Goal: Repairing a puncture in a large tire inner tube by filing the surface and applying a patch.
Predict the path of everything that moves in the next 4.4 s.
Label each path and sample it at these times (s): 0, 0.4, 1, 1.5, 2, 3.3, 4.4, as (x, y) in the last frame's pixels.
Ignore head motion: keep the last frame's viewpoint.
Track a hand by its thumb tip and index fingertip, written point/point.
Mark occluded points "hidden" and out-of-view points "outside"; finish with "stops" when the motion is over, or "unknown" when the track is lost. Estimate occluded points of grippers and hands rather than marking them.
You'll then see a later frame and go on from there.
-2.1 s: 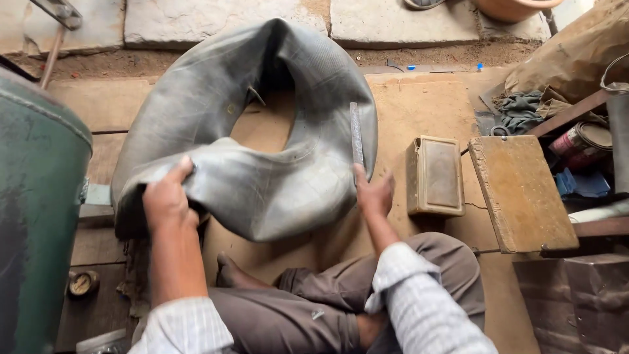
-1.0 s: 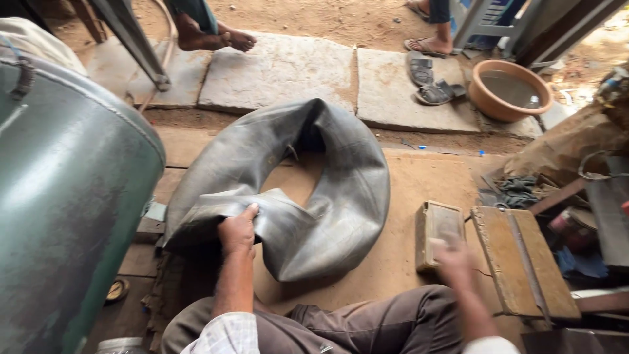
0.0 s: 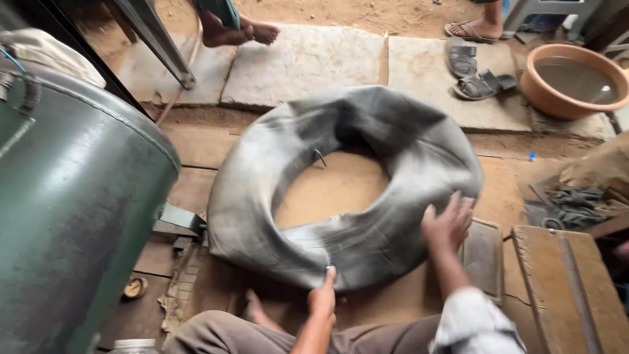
large grey rubber inner tube: (342, 231) (321, 217) (318, 230) (320, 207) (324, 230) (318, 230) (318, 230)
rectangular wooden board: (572, 290) (572, 290) (572, 290) (572, 290) (572, 290) (556, 279) (492, 237)
left hand: (330, 265)/(334, 278) (278, 244)/(280, 246) (271, 245)/(273, 245) (309, 269)/(308, 265) (310, 305)/(308, 305) (334, 288)/(310, 255) (322, 297)/(324, 279)
right hand: (425, 204)/(449, 191) (335, 284)/(323, 243) (358, 216)/(340, 194) (352, 217)/(333, 203) (341, 284)/(320, 270) (591, 282)/(623, 288) (542, 289)/(557, 290)

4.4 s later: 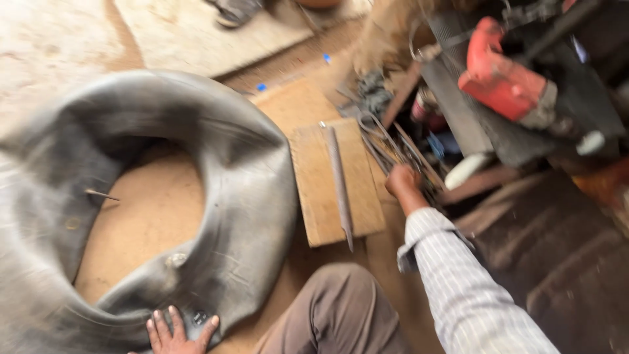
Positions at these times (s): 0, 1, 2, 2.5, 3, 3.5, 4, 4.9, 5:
metal tire lever with knob end: (385, 160) (390, 170) (169, 293) (167, 302) (169, 321) (160, 301) (173, 307) (184, 307) (172, 317)
left hand: (211, 331)/(203, 312) (214, 315)/(171, 310) (201, 319)/(147, 321) (199, 313)/(143, 327) (195, 313)/(140, 328) (195, 314)/(137, 329) (193, 314)/(133, 328) stops
right hand: (385, 181)/(395, 173) (395, 206)/(402, 205) (133, 324)/(148, 320) (143, 323)/(162, 322) (150, 329)/(155, 326) (139, 321)/(150, 319) (139, 323)/(142, 324) (141, 326)/(149, 326) (146, 327)/(153, 326)

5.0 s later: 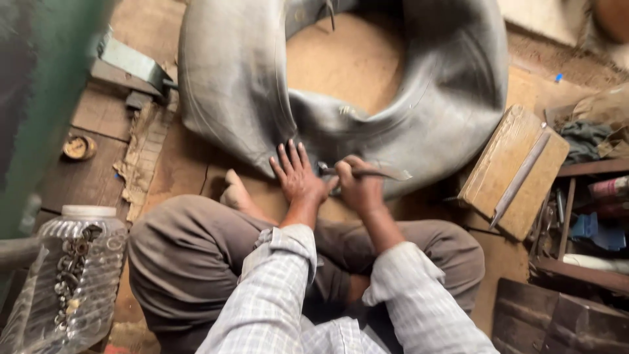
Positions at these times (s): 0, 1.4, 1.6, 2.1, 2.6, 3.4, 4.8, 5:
metal tire lever with knob end: (366, 171) (364, 172) (389, 176) (374, 164) (382, 173) (378, 159) (386, 175) (378, 162)
left hand: (340, 180)/(296, 142) (343, 189)/(313, 152) (346, 187)/(312, 148) (344, 183)/(310, 146) (345, 181)/(307, 143) (342, 181)/(306, 142) (344, 178)/(301, 141) (343, 180)/(300, 142)

